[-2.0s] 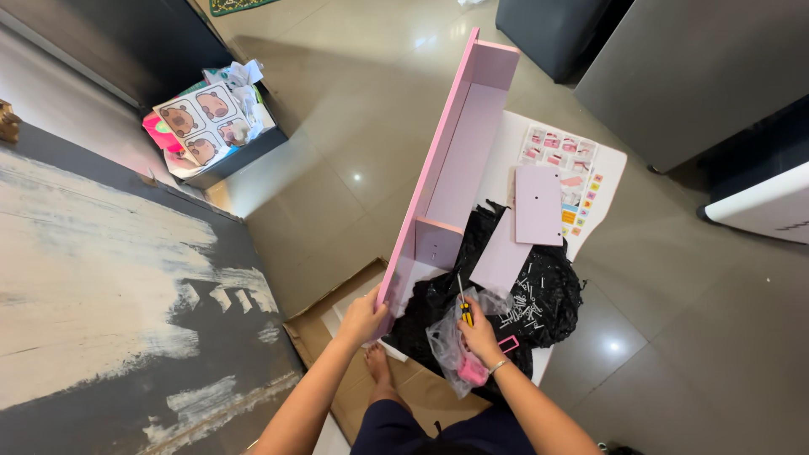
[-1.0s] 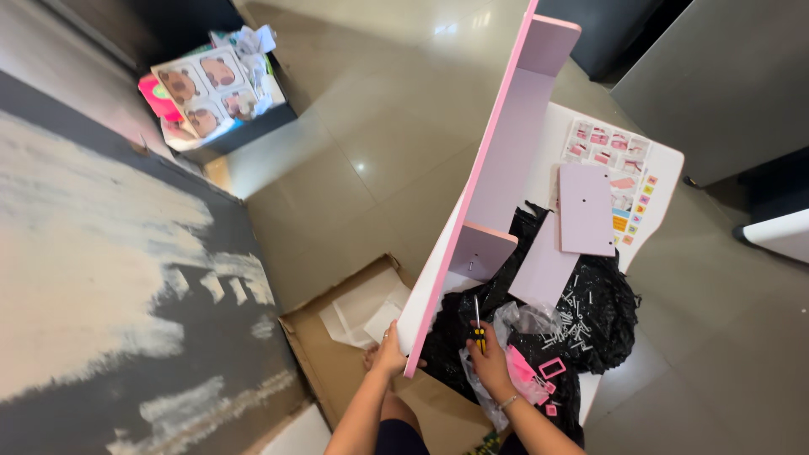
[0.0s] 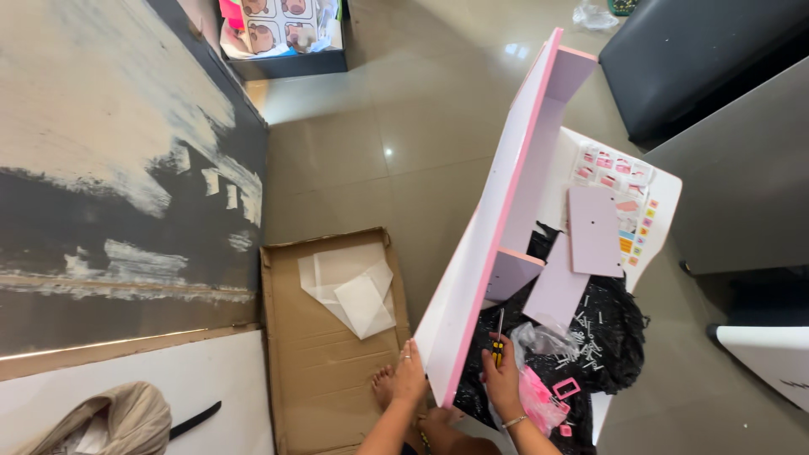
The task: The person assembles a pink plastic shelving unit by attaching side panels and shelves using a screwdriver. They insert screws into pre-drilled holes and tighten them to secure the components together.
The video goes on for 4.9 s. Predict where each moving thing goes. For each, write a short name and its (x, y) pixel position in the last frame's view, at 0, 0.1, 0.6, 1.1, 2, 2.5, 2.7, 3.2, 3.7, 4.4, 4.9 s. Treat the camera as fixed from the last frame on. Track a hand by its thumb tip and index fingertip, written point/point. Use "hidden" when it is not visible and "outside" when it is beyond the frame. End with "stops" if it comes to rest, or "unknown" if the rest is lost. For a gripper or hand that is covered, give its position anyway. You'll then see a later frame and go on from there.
pink shelving unit: (512, 221) (512, 221) (506, 217) (505, 210) (490, 191) (484, 203) (478, 203) (479, 212) stops
yellow and black screwdriver: (498, 346) (491, 347) (481, 346) (479, 339) (524, 285) (499, 279) (505, 277) (506, 286) (504, 286) (505, 286) (507, 294)
small silver screw: (467, 251) (467, 251) (467, 251) (467, 251) (467, 251) (467, 280) stops
left hand: (427, 367)/(409, 336) (420, 361)/(410, 334) (406, 352)/(409, 330) (408, 341)/(410, 327) (467, 299)/(456, 291) (471, 280)/(460, 277) (472, 283)/(459, 274) (473, 283)/(468, 279) (473, 282)/(466, 275) (478, 286)/(463, 272) (478, 286)/(460, 271)
right hand: (482, 349)/(489, 335) (476, 351)/(484, 337) (467, 348)/(476, 334) (463, 346)/(473, 332) (505, 289)/(512, 275) (484, 277)/(495, 273) (487, 277)/(498, 274) (489, 281)/(496, 276) (488, 277)/(496, 278) (488, 278)/(496, 274) (490, 287)/(509, 278)

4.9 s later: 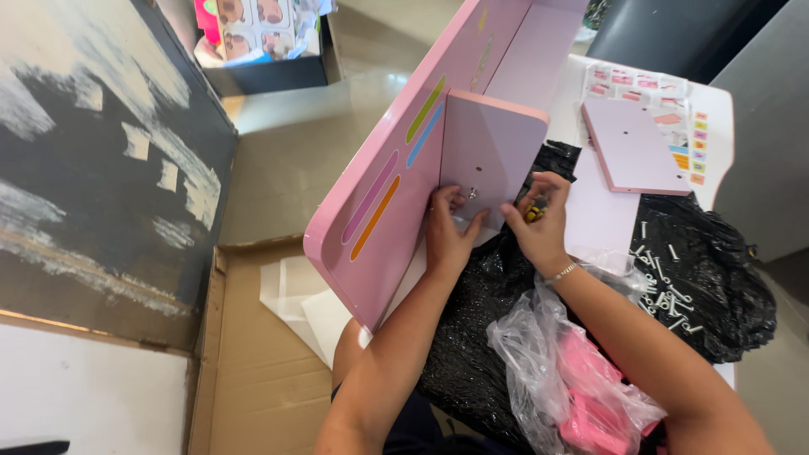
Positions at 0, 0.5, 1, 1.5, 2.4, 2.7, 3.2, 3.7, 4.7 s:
pink shelving unit: (468, 91) (467, 91) (468, 86) (464, 89) (466, 88) (461, 89) (466, 92) (466, 92) outside
yellow and black screwdriver: (536, 209) (527, 195) (532, 189) (521, 200) (524, 194) (518, 197) (542, 207) (529, 197) (620, 124)
left hand: (485, 212)/(455, 188) (478, 200)/(475, 193) (477, 200)/(474, 193) (475, 201)/(470, 199) (476, 201)/(473, 195) (471, 200)/(469, 194) (462, 187)/(457, 181) (461, 199)/(453, 194) outside
right hand: (505, 204)/(535, 179) (505, 205)/(523, 172) (516, 196)/(527, 171) (510, 179)/(502, 184) (511, 175)/(506, 182) (507, 176)/(502, 183) (519, 199)/(528, 174) (509, 186)/(520, 174) (607, 133)/(615, 121)

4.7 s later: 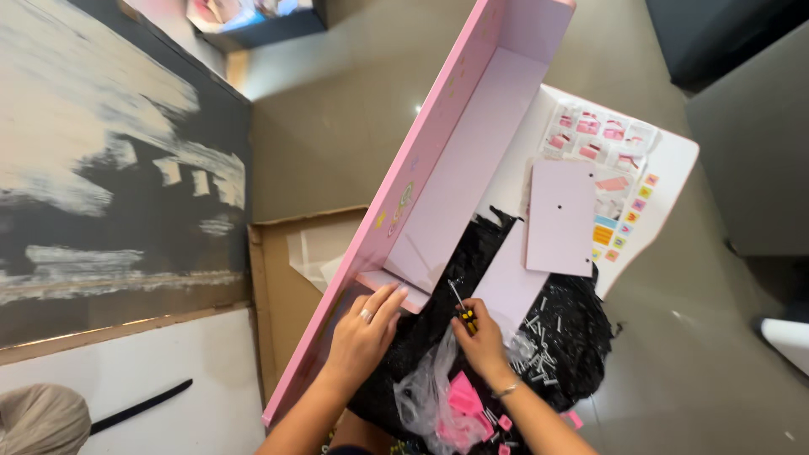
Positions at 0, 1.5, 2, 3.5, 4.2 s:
yellow and black screwdriver: (465, 313) (417, 372) (388, 347) (384, 342) (386, 337)
left hand: (392, 320)/(397, 296) (414, 313)/(425, 305) (440, 277)/(436, 275) stops
right hand: (455, 323)/(464, 309) (406, 383)/(423, 370) (379, 349)/(395, 340) (378, 341)/(391, 335) (380, 337)/(395, 331)

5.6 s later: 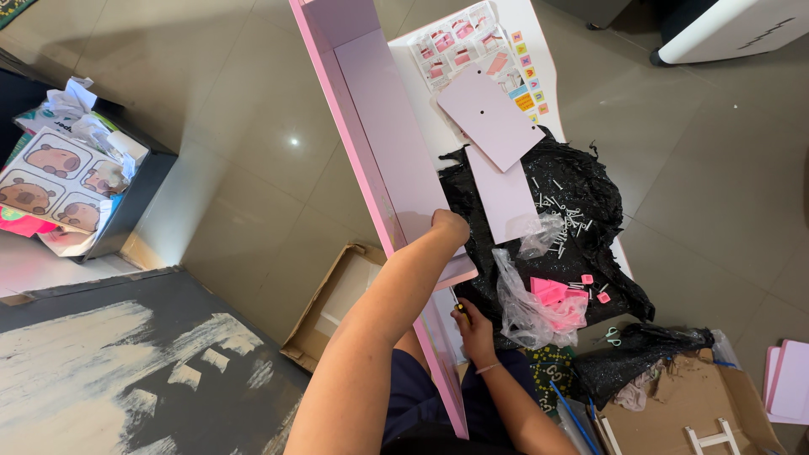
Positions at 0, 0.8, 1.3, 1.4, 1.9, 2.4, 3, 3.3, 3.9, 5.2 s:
yellow and black screwdriver: (460, 308) (463, 307) (463, 307) (462, 305) (455, 306) (456, 307) (454, 304) (457, 303) (475, 328) (458, 301)
left hand: (453, 236)/(452, 235) (427, 279)/(425, 287) (425, 277)/(423, 283) (425, 276)/(422, 284) (428, 277)/(423, 285) (426, 282)/(419, 288) (427, 281)/(424, 286) (426, 281)/(425, 283) stops
right hand: (454, 312)/(457, 300) (456, 311)/(462, 302) (454, 308)/(458, 303) (454, 308)/(455, 302) (452, 303)/(446, 302) (450, 306)/(447, 296) (451, 303)/(445, 298) (448, 305)/(449, 296) (464, 306)/(457, 305) (473, 257)/(447, 268)

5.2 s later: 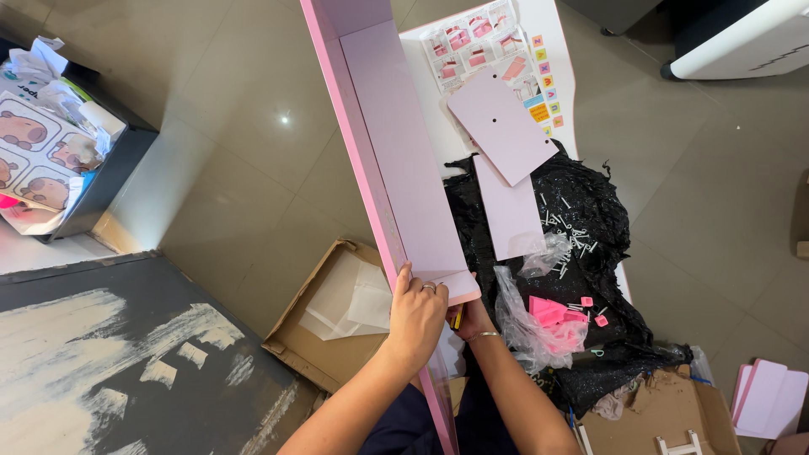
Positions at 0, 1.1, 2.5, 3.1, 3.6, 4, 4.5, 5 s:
pink shelving unit: (398, 206) (401, 212) (403, 221) (401, 218) (400, 219) (403, 207) stops
yellow and black screwdriver: (456, 317) (454, 327) (455, 335) (452, 317) stops
left hand: (434, 302)/(432, 301) (428, 297)/(431, 297) (431, 301)/(432, 302) (428, 295)/(430, 299) (428, 297)/(429, 300) (470, 259)/(470, 252) (466, 264)/(465, 260) (458, 272)/(461, 266)
right hand: (475, 273)/(448, 282) (447, 328)/(452, 306) (450, 321)/(444, 318) (444, 320)/(443, 315) stops

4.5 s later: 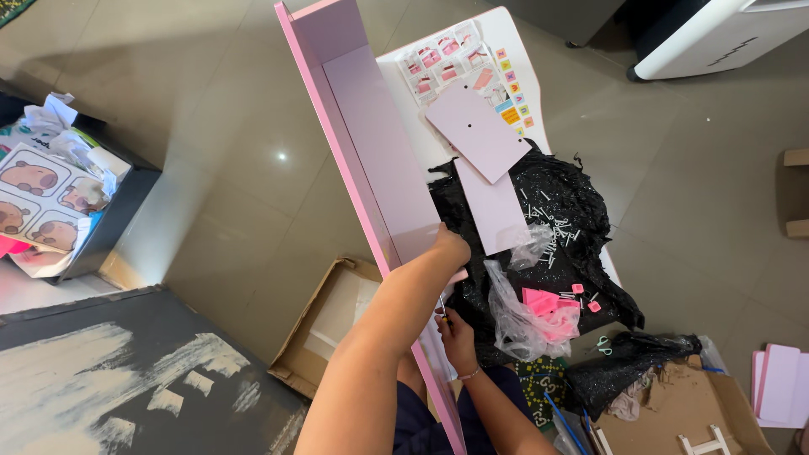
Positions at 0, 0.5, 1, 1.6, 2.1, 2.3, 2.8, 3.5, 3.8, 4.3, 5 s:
yellow and black screwdriver: (444, 316) (446, 315) (446, 315) (448, 317) (448, 313) (449, 315) (450, 322) (460, 337) (460, 337) (454, 327) (447, 314)
left hand: (458, 260)/(457, 258) (451, 269)/(453, 263) (450, 274)/(458, 280) (457, 276)/(463, 271) (490, 274)/(460, 269) (437, 312)/(431, 293) (424, 320)/(424, 304) (425, 319)/(417, 300) (433, 310)/(427, 287) (477, 352)/(468, 324) (476, 354)/(471, 340)
right hand: (438, 318)/(437, 313) (439, 314)/(438, 313) (440, 315)/(440, 318) (439, 318)/(438, 309) (438, 315)/(438, 308) (440, 314)/(440, 311) (438, 316)/(436, 308) (438, 311)/(441, 289) (436, 311)/(443, 285) (441, 298)/(441, 293) (447, 303)/(445, 302)

